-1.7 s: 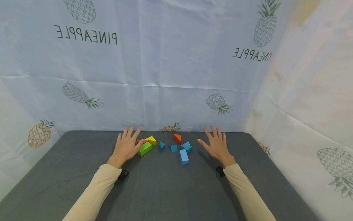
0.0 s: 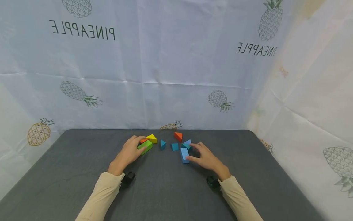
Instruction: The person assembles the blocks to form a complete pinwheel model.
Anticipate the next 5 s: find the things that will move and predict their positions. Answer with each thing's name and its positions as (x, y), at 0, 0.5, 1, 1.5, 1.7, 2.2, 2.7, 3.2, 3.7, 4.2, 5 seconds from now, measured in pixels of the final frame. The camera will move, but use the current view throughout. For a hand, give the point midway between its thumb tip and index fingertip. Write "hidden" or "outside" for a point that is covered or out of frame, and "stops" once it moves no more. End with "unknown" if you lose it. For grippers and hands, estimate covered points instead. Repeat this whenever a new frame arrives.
green rectangular block: (146, 147) (145, 147) (147, 150) (148, 153) (149, 153) (150, 155) (151, 157) (151, 158) (153, 160) (155, 162) (160, 163)
light blue rectangular block: (185, 155) (185, 155) (185, 156) (184, 157) (184, 157) (184, 159) (183, 161) (183, 161) (182, 165) (180, 169) (178, 175)
left hand: (145, 144) (144, 147) (146, 151) (149, 154) (150, 154) (150, 155) (151, 158) (151, 160) (152, 162) (155, 164) (159, 166)
right hand: (188, 153) (185, 156) (184, 156) (184, 157) (183, 157) (183, 159) (184, 161) (183, 162) (181, 167) (179, 169) (177, 176)

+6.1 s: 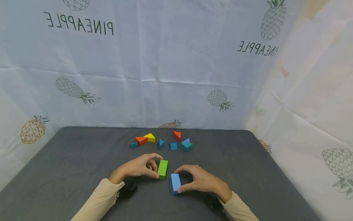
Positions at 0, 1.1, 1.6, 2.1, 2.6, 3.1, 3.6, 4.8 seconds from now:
green rectangular block: (163, 169) (167, 172) (168, 172) stops
light blue rectangular block: (176, 184) (173, 190) (171, 192) stops
left hand: (160, 170) (164, 173) (165, 175) (166, 176) (167, 177) (168, 177) (169, 185) (170, 191)
right hand: (175, 183) (172, 191) (173, 192) (173, 194) (173, 195) (173, 193) (173, 193) (180, 167)

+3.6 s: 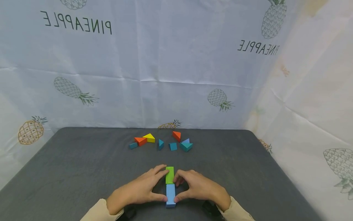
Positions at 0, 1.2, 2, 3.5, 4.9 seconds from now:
small blue triangular block: (173, 146) (173, 146) (173, 146) (173, 148) (172, 153)
right hand: (173, 194) (180, 168) (172, 154) (169, 151) (169, 157)

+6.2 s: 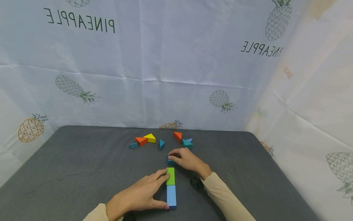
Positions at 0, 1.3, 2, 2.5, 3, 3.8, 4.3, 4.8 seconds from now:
right hand: (168, 158) (167, 165) (167, 165) (167, 165) (173, 157) (183, 149) (185, 147) (185, 146)

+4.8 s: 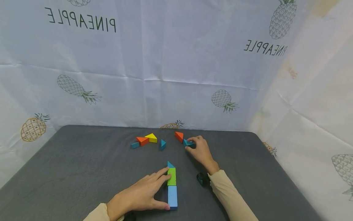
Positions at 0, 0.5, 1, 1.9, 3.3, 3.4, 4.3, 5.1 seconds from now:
teal triangular block: (188, 144) (188, 144) (187, 144) (186, 147) (182, 154) (182, 154) (178, 158) (175, 161)
right hand: (186, 146) (186, 145) (186, 147) (184, 149) (180, 157) (179, 157) (178, 158) (176, 161)

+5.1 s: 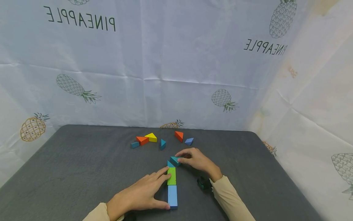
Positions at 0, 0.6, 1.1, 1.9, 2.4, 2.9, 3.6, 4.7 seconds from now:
right hand: (176, 161) (174, 163) (173, 164) (174, 164) (174, 164) (174, 164) (177, 156) (186, 145)

